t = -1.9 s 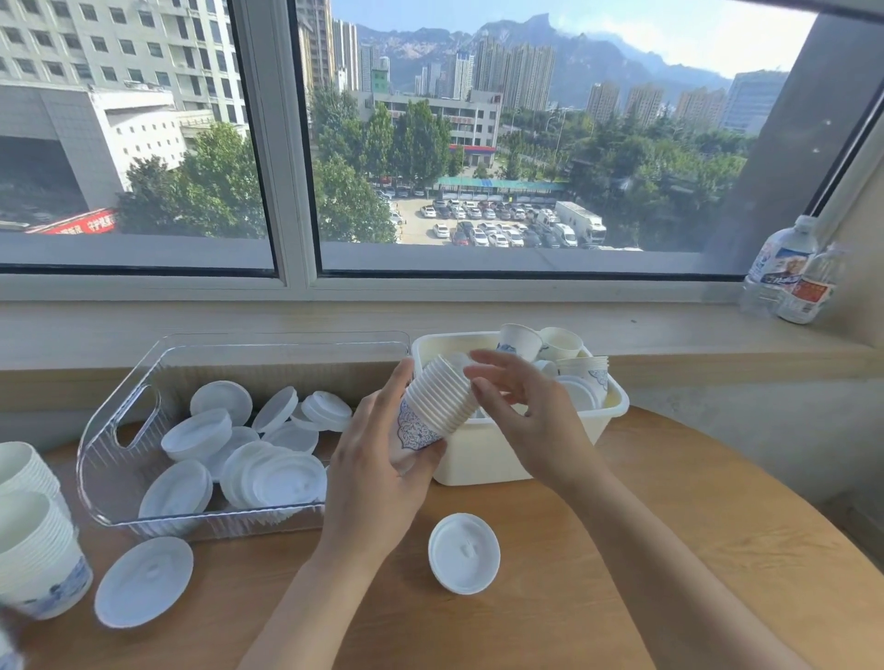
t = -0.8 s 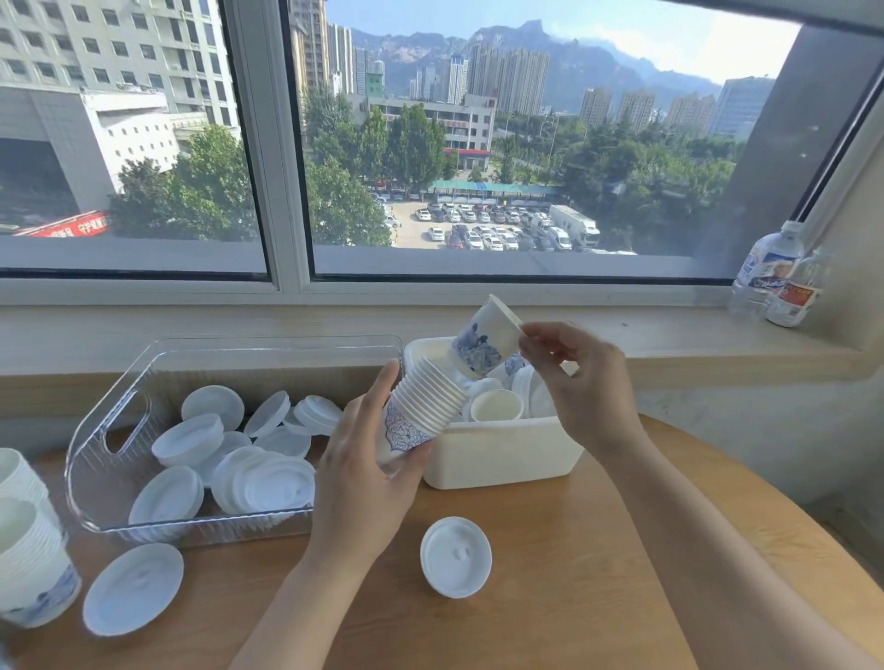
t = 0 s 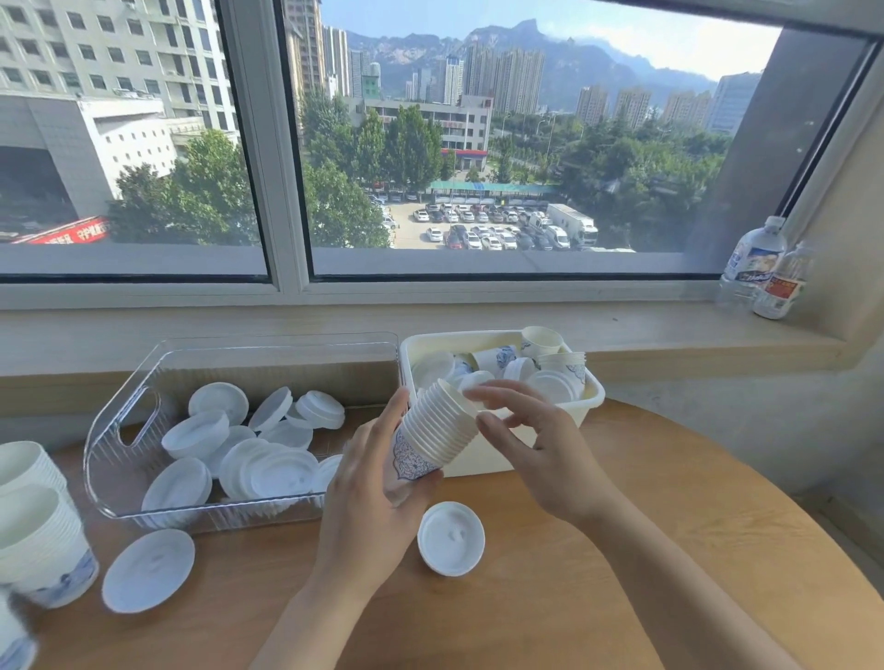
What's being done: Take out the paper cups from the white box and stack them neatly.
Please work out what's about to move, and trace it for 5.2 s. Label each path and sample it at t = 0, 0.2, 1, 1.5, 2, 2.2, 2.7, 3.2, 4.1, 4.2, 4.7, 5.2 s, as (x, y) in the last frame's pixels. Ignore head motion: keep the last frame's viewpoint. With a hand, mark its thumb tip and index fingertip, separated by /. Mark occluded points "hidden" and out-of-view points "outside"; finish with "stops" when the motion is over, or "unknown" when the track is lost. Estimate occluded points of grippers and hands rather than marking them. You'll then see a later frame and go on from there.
tall stack of paper cups: (435, 428) (420, 443) outside outside outside outside outside stops
white plastic box: (497, 407) (497, 407) (497, 407) (497, 407) (497, 407) (497, 407) (497, 407) (497, 407) (506, 419) (514, 435) (532, 530) (483, 652)
left hand: (437, 478)/(404, 390) (428, 496)/(385, 409) outside outside outside outside outside (307, 579)/(223, 490) (466, 456)/(478, 407) (475, 467)/(485, 422) (475, 610)/(488, 542) outside
right hand: (481, 412)/(463, 396) (435, 444)/(433, 397) outside/(31, 656) outside/(10, 608) outside/(14, 598) outside/(27, 593) outside/(96, 600) (406, 575)/(434, 494) (563, 448)/(550, 426) (576, 466)/(563, 442) (619, 605)/(608, 576) outside

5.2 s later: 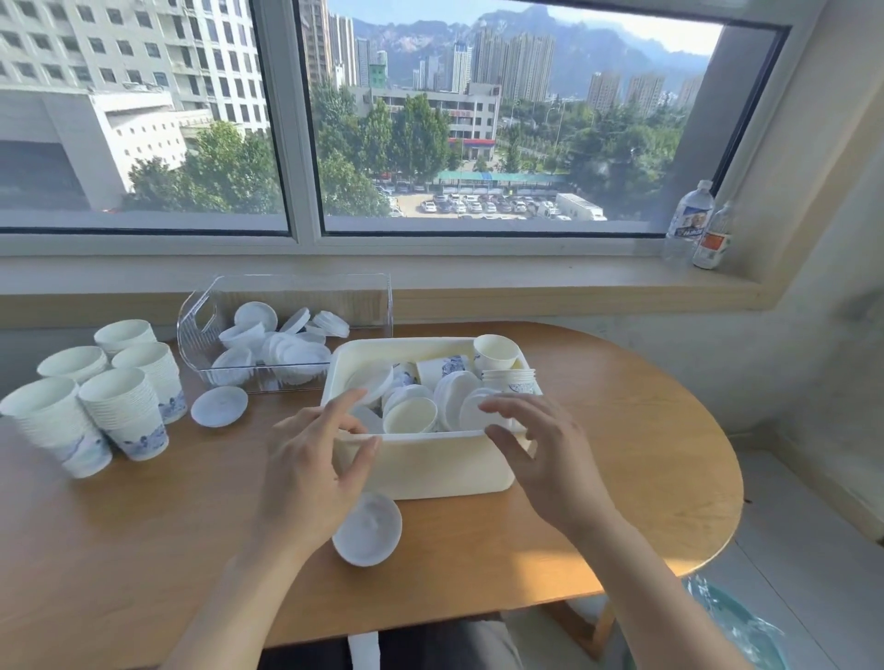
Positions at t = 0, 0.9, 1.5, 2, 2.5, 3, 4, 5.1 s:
stack of paper cups with writing: (510, 383) (468, 343) (412, 354) (401, 353) (415, 349) (401, 338) (379, 346) (345, 328)
blue-patterned paper cup: (495, 354) (494, 353) (494, 353) (476, 310) (444, 326) hidden hidden hidden
blue-patterned paper cup: (442, 370) (442, 370) (442, 370) (442, 370) (442, 370) (442, 370) (408, 292) hidden
left hand: (373, 435)/(363, 395) (443, 387)/(421, 323) (420, 378)/(407, 316) (412, 377)/(398, 317) (426, 375)/(418, 316) (409, 364)/(396, 303) (389, 376)/(372, 314) (349, 358)/(339, 297)
right hand: (492, 428)/(482, 409) (505, 351)/(500, 347) (502, 368)/(494, 351) (504, 334)/(497, 324) (473, 341)/(449, 340) (492, 361)/(480, 329) (433, 312)/(443, 268) (411, 354)/(403, 347)

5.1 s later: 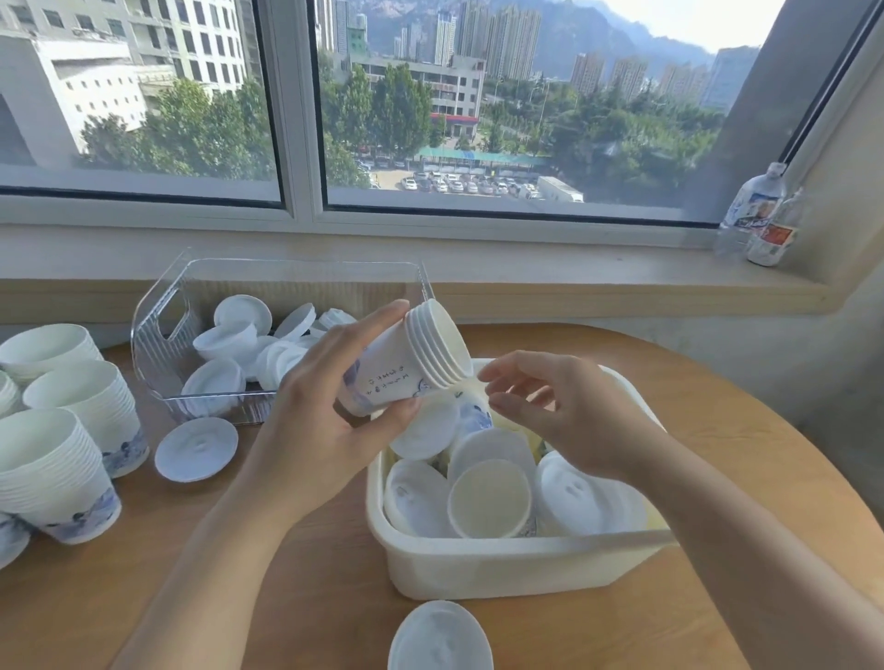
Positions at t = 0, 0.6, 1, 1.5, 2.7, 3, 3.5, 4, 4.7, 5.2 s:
stack of paper cups with writing: (407, 359) (408, 337) (423, 353) (411, 337) (442, 366) (449, 363) (438, 365) stops
blue-patterned paper cup: (471, 416) (470, 423) (470, 429) (529, 349) (526, 334) (497, 350) hidden hidden hidden hidden
blue-patterned paper cup: hidden hidden hidden (552, 446) (552, 446) (552, 446) (552, 446) (560, 441) (538, 377) (520, 366)
left hand: (409, 404)/(398, 310) (413, 377)/(407, 293) (428, 391)/(426, 310) (418, 379)/(410, 292) (455, 406)/(453, 317) (450, 408)/(451, 318) (441, 402)/(444, 320) stops
right hand: (497, 395)/(483, 382) (472, 442)/(466, 388) (462, 439)/(473, 390) (547, 384)/(555, 332) (502, 365)/(514, 314) (515, 361)/(500, 340) (564, 431)/(546, 400) (544, 440)/(544, 402) (572, 367)/(578, 344) (517, 405)/(557, 294)

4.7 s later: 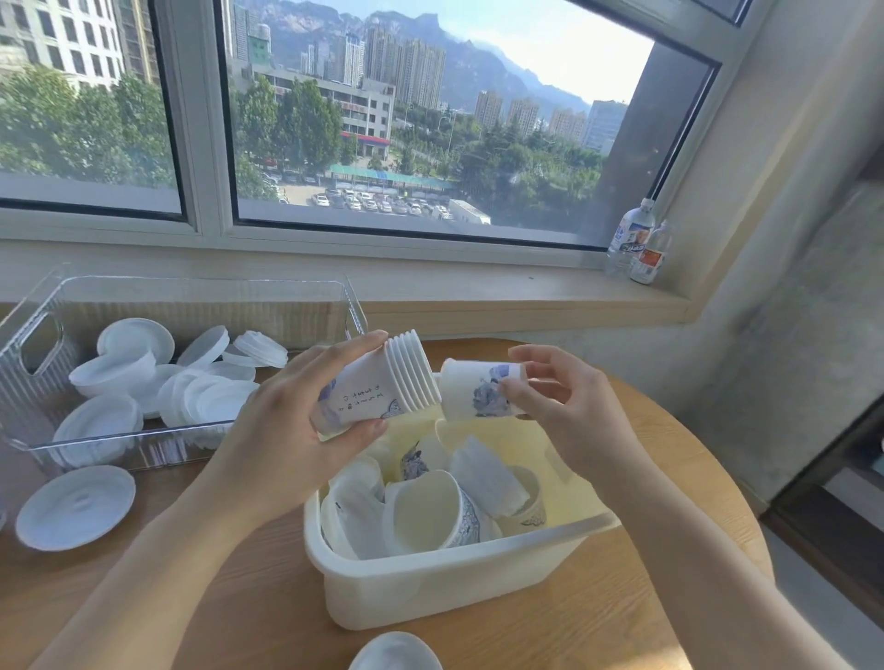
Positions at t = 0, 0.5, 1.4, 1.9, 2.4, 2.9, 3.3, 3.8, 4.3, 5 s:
stack of paper cups with writing: (376, 384) (374, 383) (384, 390) (385, 388) (387, 393) (391, 401) (397, 404) (366, 370) (360, 371) (387, 382)
blue-patterned paper cup: (479, 390) (468, 379) (446, 375) hidden hidden hidden hidden hidden hidden hidden
blue-patterned paper cup: (432, 512) (432, 512) (432, 512) (432, 512) (498, 476) (483, 381) (469, 394) hidden hidden hidden
blue-patterned paper cup: (424, 457) (424, 457) (424, 457) (424, 457) (424, 457) (424, 457) (424, 457) (424, 457) (433, 445) (475, 354)
left hand: (381, 426)/(382, 339) (379, 425)/(382, 339) (387, 437)/(393, 348) (385, 433)/(390, 347) (389, 439)/(394, 351) (390, 448)/(401, 360) (398, 454)/(408, 363) (366, 417)/(363, 327) (358, 415)/(359, 329) (382, 432)/(385, 341)
right hand: (506, 379)/(509, 356) (459, 418)/(490, 310) (472, 374)/(472, 331) (470, 475)/(448, 462) (537, 462)/(540, 462) (514, 410)/(522, 411) (489, 406)/(484, 356) (465, 446)/(443, 436) (466, 436)/(450, 440) (510, 375)/(511, 366)

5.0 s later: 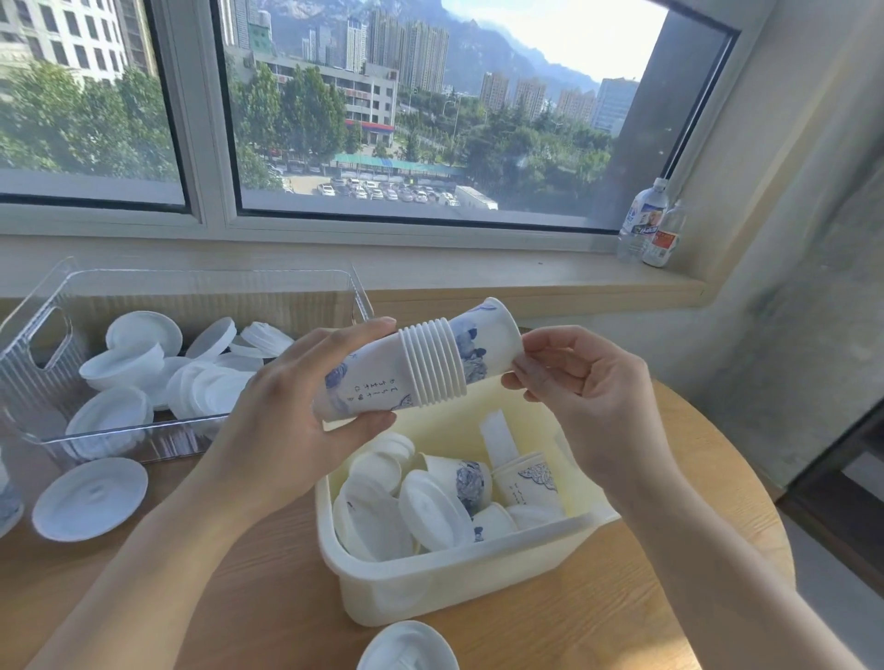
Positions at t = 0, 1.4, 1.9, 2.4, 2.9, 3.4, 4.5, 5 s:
stack of paper cups with writing: (394, 372) (394, 378) (393, 378) (394, 377) (404, 373) (319, 382) outside outside
blue-patterned paper cup: (529, 483) (526, 485) (507, 461) (519, 335) (458, 353) hidden hidden hidden
left hand: (390, 422)/(390, 330) (418, 425)/(403, 330) (420, 423)/(401, 330) (424, 424)/(399, 327) (423, 425)/(400, 327) (349, 451)/(295, 328) outside outside
right hand: (519, 363)/(521, 353) (532, 460)/(511, 448) (528, 428)/(521, 417) (579, 348)/(577, 341) (487, 386)/(480, 384) (398, 361)/(379, 300) outside outside

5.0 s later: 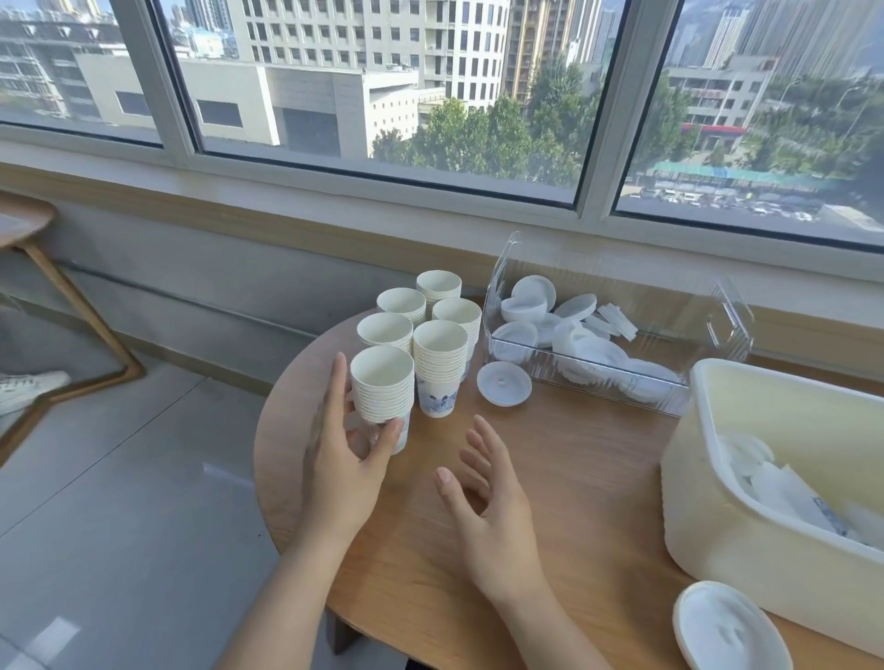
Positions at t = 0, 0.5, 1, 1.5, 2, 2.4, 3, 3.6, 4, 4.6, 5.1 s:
blue-patterned paper cup: (822, 509) (822, 509) (822, 509) (822, 509) (790, 506) (748, 496) (751, 368) (642, 376) (644, 383) (699, 402) (791, 451)
blue-patterned paper cup: hidden hidden hidden hidden hidden hidden hidden hidden hidden (847, 397) outside
left hand: (398, 421)/(334, 354) (606, 442)/(605, 359) (833, 482)/(876, 380) (820, 477)/(866, 370) (766, 496)/(813, 382) (761, 469)/(764, 371) (766, 424)/(745, 332) (641, 432)/(649, 341) (654, 441)/(640, 343) (706, 461)/(704, 360) (804, 514)/(817, 399)
right hand: (440, 472)/(478, 418) (658, 499)/(672, 414) outside/(854, 457) (859, 501)/(804, 463) (857, 515)/(821, 493) (783, 485)/(754, 460) (818, 402)/(835, 376) (710, 462)/(647, 453) (766, 530)/(677, 476) (875, 444)/(880, 378) outside

